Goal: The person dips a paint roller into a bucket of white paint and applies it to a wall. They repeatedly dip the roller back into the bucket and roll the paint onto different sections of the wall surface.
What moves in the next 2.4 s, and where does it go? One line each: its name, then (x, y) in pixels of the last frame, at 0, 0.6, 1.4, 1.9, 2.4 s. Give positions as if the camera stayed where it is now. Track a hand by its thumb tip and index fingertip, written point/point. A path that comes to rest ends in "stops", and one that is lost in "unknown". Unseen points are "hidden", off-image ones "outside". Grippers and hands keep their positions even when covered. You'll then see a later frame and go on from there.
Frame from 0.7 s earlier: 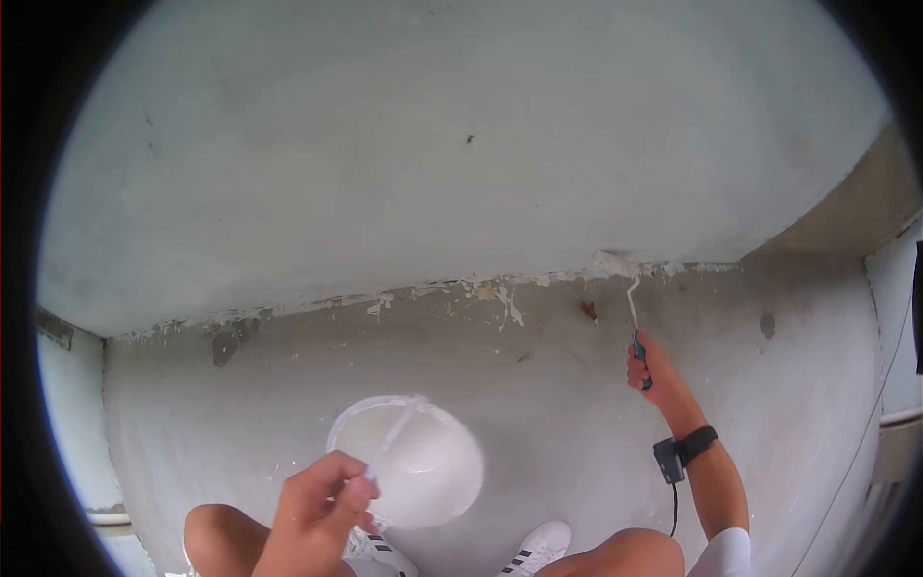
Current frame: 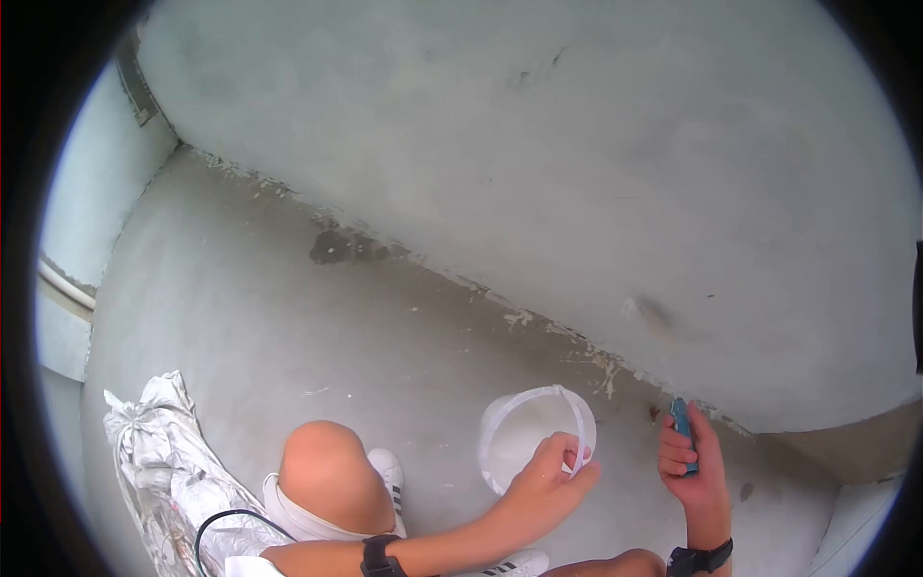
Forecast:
white plastic paint bucket: (535, 439) (409, 356) (295, 454) (336, 384) (257, 343)
small paint roller with teal handle: (665, 368) (579, 355) (554, 272) (427, 216) outside
left hand: (596, 466)/(587, 453) (446, 374)/(453, 379) (305, 476)/(320, 483) (341, 435)/(357, 445) (253, 374)/(273, 385)
right hand: (691, 406)/(679, 423) (601, 398)/(595, 421) (577, 307)/(586, 336) (440, 216)/(454, 242) outside

